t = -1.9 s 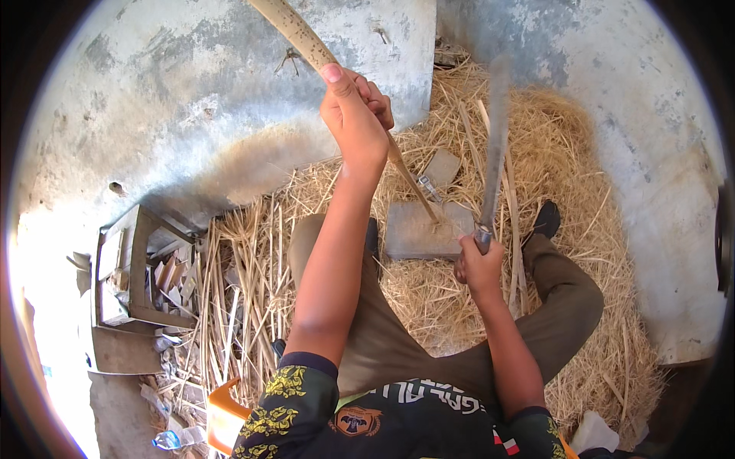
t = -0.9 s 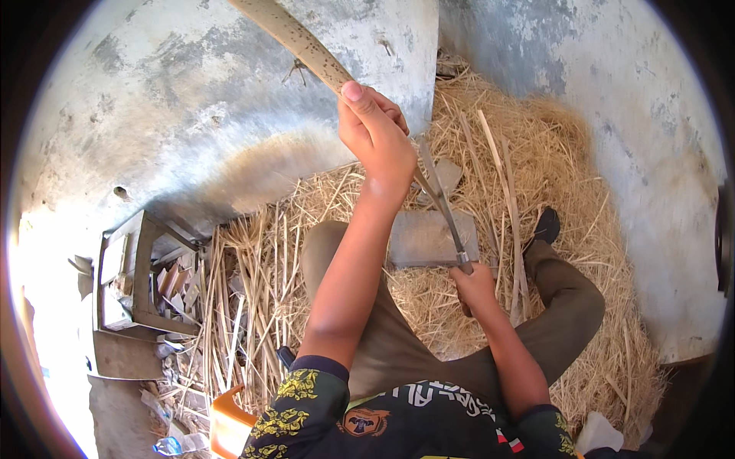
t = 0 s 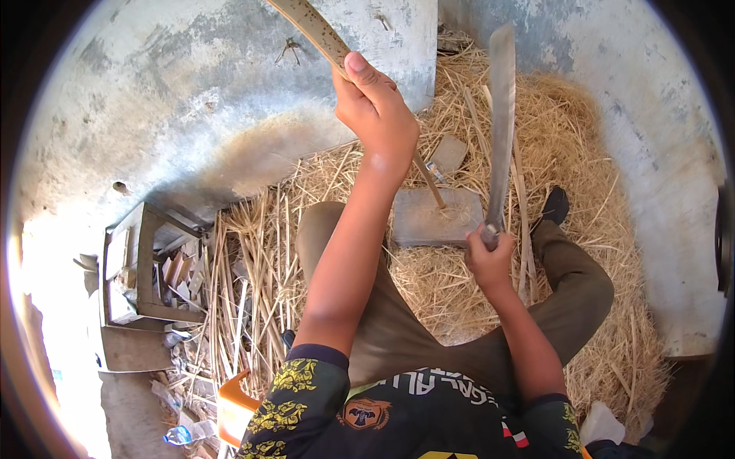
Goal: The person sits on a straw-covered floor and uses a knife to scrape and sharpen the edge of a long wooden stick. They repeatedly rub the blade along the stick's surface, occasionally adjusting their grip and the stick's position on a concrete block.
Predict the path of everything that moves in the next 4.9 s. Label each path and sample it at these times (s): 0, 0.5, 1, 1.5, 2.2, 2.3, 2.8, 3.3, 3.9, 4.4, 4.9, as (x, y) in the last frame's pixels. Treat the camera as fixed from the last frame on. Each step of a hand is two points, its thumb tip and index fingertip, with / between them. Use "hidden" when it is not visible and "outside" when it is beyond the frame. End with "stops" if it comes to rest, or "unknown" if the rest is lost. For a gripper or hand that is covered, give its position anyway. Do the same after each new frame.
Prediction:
long speckled bamboo stick: (419, 162) (415, 162) (414, 157) (411, 152) (407, 152) (407, 153) (414, 153) (409, 149) (405, 155) (399, 162) (384, 152)
long steel machete knife: (501, 143) (504, 140) (495, 148) (484, 148) (443, 169) (479, 127) (475, 131) (446, 150) (431, 206) (436, 223) (428, 202)
left hand: (345, 61)/(372, 81) (339, 62)/(364, 82) (335, 63)/(362, 83) (327, 67)/(356, 86) (323, 69)/(357, 87) (324, 71)/(358, 88) (336, 67)/(369, 88) (326, 66)/(367, 88) (328, 56)/(363, 78) (327, 61)/(362, 82) (302, 63)/(337, 81)
right hand: (467, 236)/(471, 250) (465, 238)/(468, 250) (462, 237)/(466, 250) (457, 241)/(463, 252) (461, 240)/(465, 251) (464, 230)/(467, 243) (462, 232)/(467, 245) (449, 236)/(455, 247) (439, 256)/(446, 265) stops

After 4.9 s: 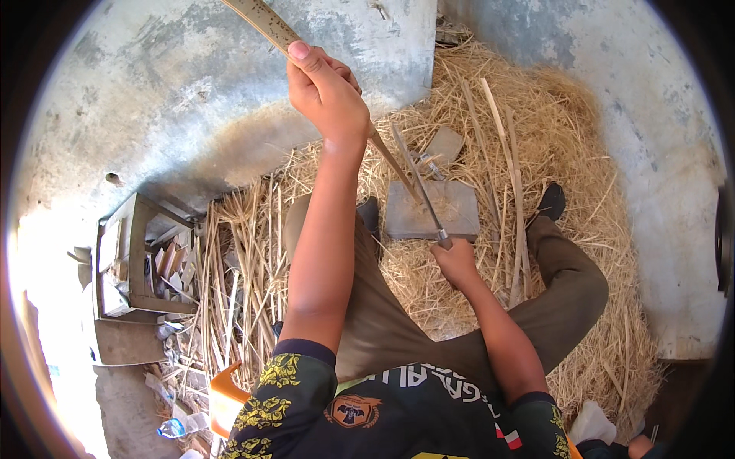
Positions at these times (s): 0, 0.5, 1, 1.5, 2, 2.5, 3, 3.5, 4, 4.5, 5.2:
long speckled bamboo stick: (377, 140) (380, 146) (370, 129) (370, 129) (367, 127) (366, 131) (368, 128) (360, 122) (358, 123) (364, 123) (364, 127)
long steel machete knife: (423, 193) (430, 219) (427, 198) (439, 220) (429, 180) (440, 227) (471, 160) (450, 177) (450, 183) (457, 163) (431, 217)
left hand: (292, 47)/(329, 66) (296, 47)/(335, 68) (279, 51)/(320, 68) (279, 48)/(320, 67) (279, 48)/(321, 65) (275, 51)/(314, 66) (287, 47)/(307, 64) (280, 46)/(308, 63) (268, 52)/(303, 67) (278, 49)/(315, 64) (277, 52)/(313, 69)
right hand: (435, 246)/(441, 255) (438, 261)/(446, 267) (435, 245)/(444, 253) (442, 258)/(447, 264) (440, 237)/(447, 244) (446, 268)/(450, 275) (448, 234)/(451, 245) (441, 239)/(445, 250) (444, 240)/(446, 250) (448, 231)/(451, 244) (438, 258)/(442, 266)

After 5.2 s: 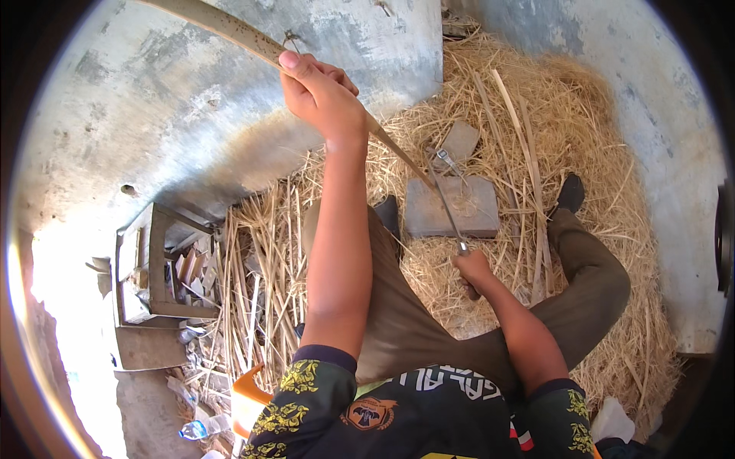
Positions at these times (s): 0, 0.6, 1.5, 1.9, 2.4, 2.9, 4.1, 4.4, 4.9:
long speckled bamboo stick: (376, 129) (376, 123) (387, 123) (387, 118) (371, 107) (373, 111) (397, 147) (391, 142) (385, 121)
long steel machete knife: (450, 215) (452, 204) (466, 156) (490, 129) (422, 171) (434, 165) (440, 184) (531, 124) (448, 181)
left hand: (279, 59)/(319, 73) (282, 54)/(322, 68) (304, 47)/(351, 65) (292, 44)/(353, 72) (259, 36)/(323, 57) (273, 33)/(330, 64) (317, 27)/(364, 67) (301, 30)/(352, 68) (296, 30)/(354, 73)
right hand: (458, 256)/(463, 264) (457, 250)/(463, 259) (451, 241)/(462, 254) (454, 242)/(462, 259) (451, 250)/(461, 263) (456, 248)/(467, 261) (456, 250)/(466, 262) (467, 229)/(477, 247) (453, 253)/(460, 267)

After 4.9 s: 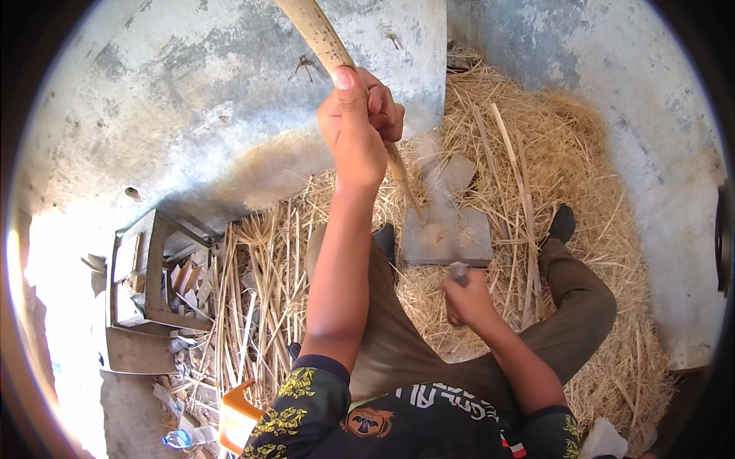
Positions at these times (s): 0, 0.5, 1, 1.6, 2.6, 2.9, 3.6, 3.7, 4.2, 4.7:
long speckled bamboo stick: (394, 158) (403, 163) (400, 162) (394, 159) (368, 154) (368, 157) (371, 154) (374, 153) (367, 155) (366, 155)
long steel machete knife: (443, 212) (428, 218) (427, 219) (431, 222) (486, 166) (459, 182) (507, 160) (450, 231) (498, 181) (522, 174)
left hand: (324, 70)/(368, 111) (330, 73)/(373, 115) (327, 74)/(371, 115) (304, 77)/(355, 114) (264, 87)/(323, 116) (269, 85)/(328, 115) (273, 78)/(333, 111) stops
right hand: (445, 279)/(452, 292) (446, 274)/(455, 289) (442, 279)/(450, 289) (449, 276)/(457, 287) (455, 262)/(460, 275) (463, 265)/(471, 276) (456, 258)/(464, 273) (449, 277)/(458, 286) (454, 264)/(460, 276) (454, 260)/(458, 274)

